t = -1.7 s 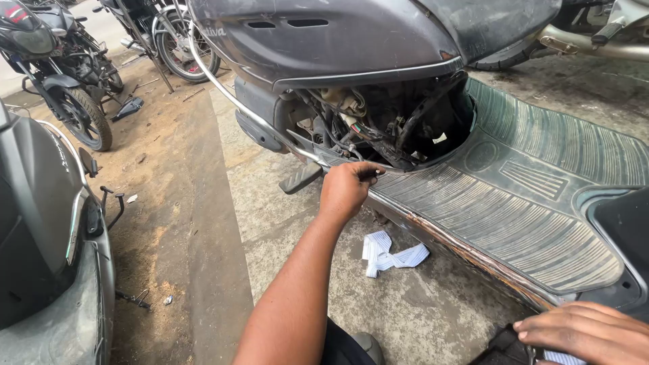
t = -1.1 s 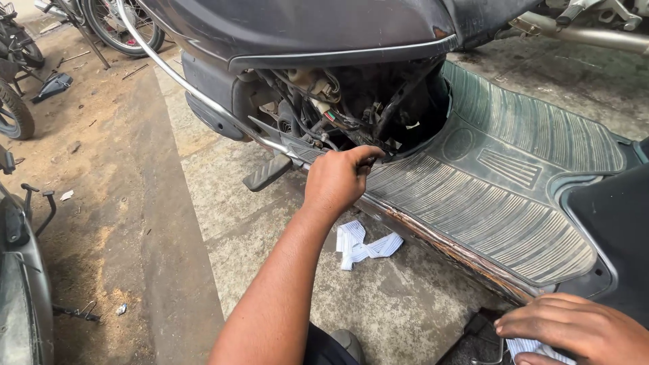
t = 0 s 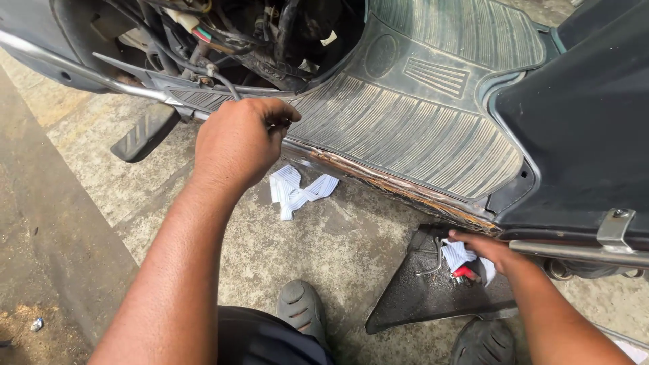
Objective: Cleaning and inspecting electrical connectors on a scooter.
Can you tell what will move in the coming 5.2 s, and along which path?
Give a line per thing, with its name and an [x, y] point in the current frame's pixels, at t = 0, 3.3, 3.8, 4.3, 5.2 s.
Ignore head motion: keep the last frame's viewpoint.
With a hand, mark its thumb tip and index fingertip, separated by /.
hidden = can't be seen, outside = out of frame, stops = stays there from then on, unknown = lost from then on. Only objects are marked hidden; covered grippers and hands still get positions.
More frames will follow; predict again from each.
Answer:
blue-and-white striped cloth: [297, 192] hidden hidden [413, 76] [362, 118]
thin black rubber hose: [239, 98] [269, 96] stops

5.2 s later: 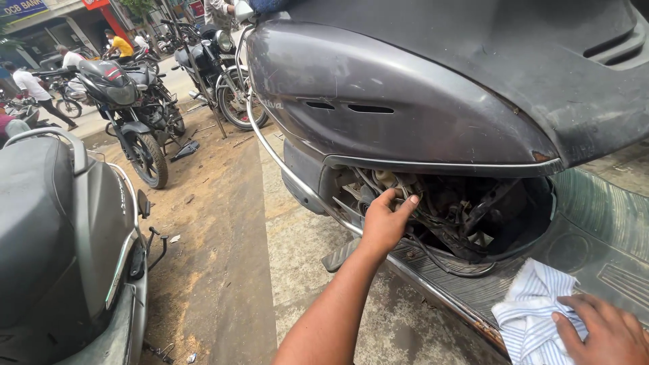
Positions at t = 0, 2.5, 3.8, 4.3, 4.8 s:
white electrical connector with wiring harness: [404, 196] [414, 205] stops
left hand: [419, 202]/[408, 202] [417, 204]/[412, 191] [396, 207]/[394, 200] [406, 198]/[402, 205] [424, 201]/[420, 214]

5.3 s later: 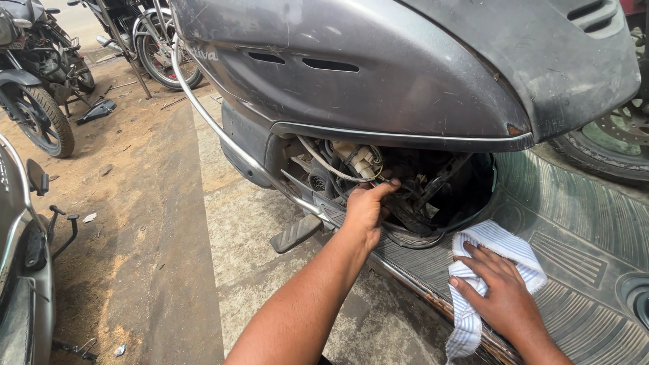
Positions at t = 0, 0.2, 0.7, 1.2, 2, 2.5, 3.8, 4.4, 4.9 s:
left hand: [395, 183]/[388, 182] [400, 179]/[390, 179] [392, 179]/[385, 166] [392, 169]/[388, 169] [395, 169]/[388, 171] [379, 165]/[385, 164] [377, 161]/[383, 165] [377, 168]/[380, 173] [374, 166]/[381, 171]
right hand: [451, 282]/[460, 260] [450, 283]/[459, 261] [452, 281]/[462, 261] [451, 282]/[460, 262] [403, 185]/[397, 164] [405, 182]/[397, 169] [398, 163]/[403, 160] [393, 174]/[394, 169] [385, 213]/[392, 180]

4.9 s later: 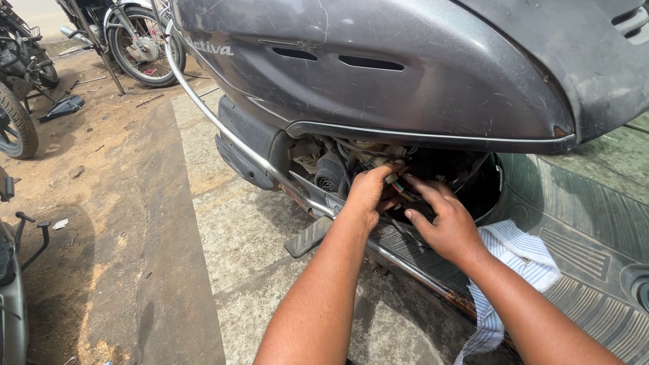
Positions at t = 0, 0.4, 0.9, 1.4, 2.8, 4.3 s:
blue-and-white striped cloth: [515, 260] [515, 260] [515, 260] [515, 260] [514, 298] [514, 301]
left hand: [395, 164]/[399, 170] [402, 156]/[395, 171] [402, 161]/[398, 172] [404, 164]/[395, 174] [393, 172]/[383, 186] [403, 160]/[395, 174]
right hand: [407, 211]/[413, 178] [401, 222]/[411, 184] [399, 228]/[412, 185] [398, 229]/[412, 187] [528, 280]/[515, 257] [515, 274]/[511, 268]

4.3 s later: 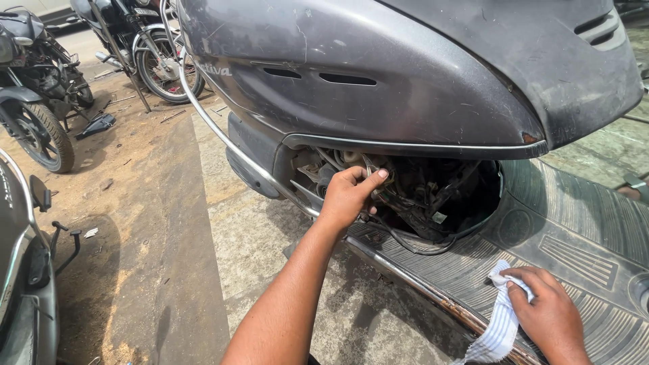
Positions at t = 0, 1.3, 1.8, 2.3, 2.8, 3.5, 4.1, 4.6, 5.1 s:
blue-and-white striped cloth: [503, 314] [458, 305] stops
white electrical connector with wiring harness: [375, 180] [380, 192] [386, 192] [393, 191] [391, 191] [392, 183] [387, 182] stops
left hand: [385, 173]/[379, 187] [367, 183]/[352, 182] [383, 185]/[367, 196] [386, 195]/[391, 172] [380, 181]/[389, 176] [372, 187]/[390, 174] [369, 185]/[364, 173] [383, 188]/[389, 194] [372, 187]/[380, 184]
right hand: [509, 287]/[506, 281] [395, 210]/[404, 192] [417, 192]/[411, 194] [413, 207]/[408, 199] [402, 220]/[408, 201] [402, 203]/[415, 183] [392, 196]/[408, 181] [390, 196]/[404, 179] [384, 203]/[402, 184]

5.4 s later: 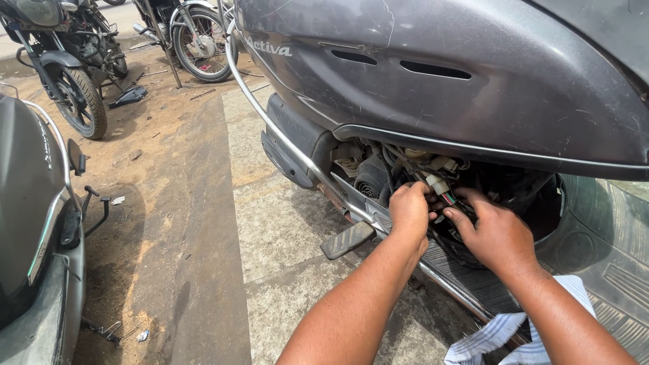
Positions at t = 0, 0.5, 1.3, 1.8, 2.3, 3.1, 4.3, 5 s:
thin black rubber hose: [456, 260] [456, 260] [456, 260] [456, 260] [456, 260] [475, 264] [479, 290] [488, 299]
left hand: [422, 187]/[427, 187] [385, 165]/[385, 166] [395, 166]/[389, 164] [399, 167]/[388, 164] [453, 203]/[427, 207] [478, 274]/[467, 256] [470, 302]/[467, 287] [476, 305]/[477, 290]
right hand: [446, 214]/[462, 194] [444, 248]/[462, 206] [516, 307]/[555, 271] [520, 303]/[551, 280] [521, 301]/[544, 284] [524, 302]/[543, 287] [530, 302]/[547, 288] [517, 326]/[521, 315]

